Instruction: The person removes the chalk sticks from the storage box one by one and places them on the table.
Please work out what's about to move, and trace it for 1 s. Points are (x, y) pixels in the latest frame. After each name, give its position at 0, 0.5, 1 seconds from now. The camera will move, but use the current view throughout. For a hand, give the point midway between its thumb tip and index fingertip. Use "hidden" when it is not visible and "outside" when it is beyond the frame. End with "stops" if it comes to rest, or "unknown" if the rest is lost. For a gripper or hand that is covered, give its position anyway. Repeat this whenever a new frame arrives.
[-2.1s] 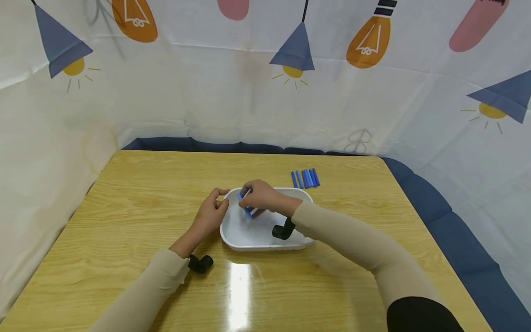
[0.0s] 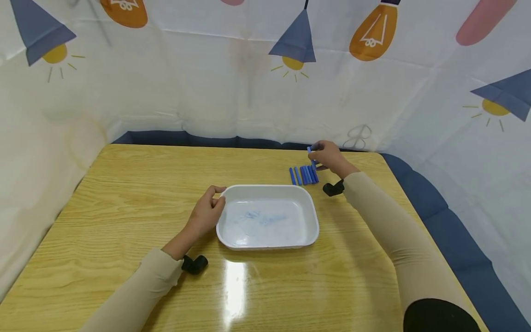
blue chalk stick: (312, 158) (319, 164) (318, 171)
right hand: (311, 152) (317, 159) (319, 166)

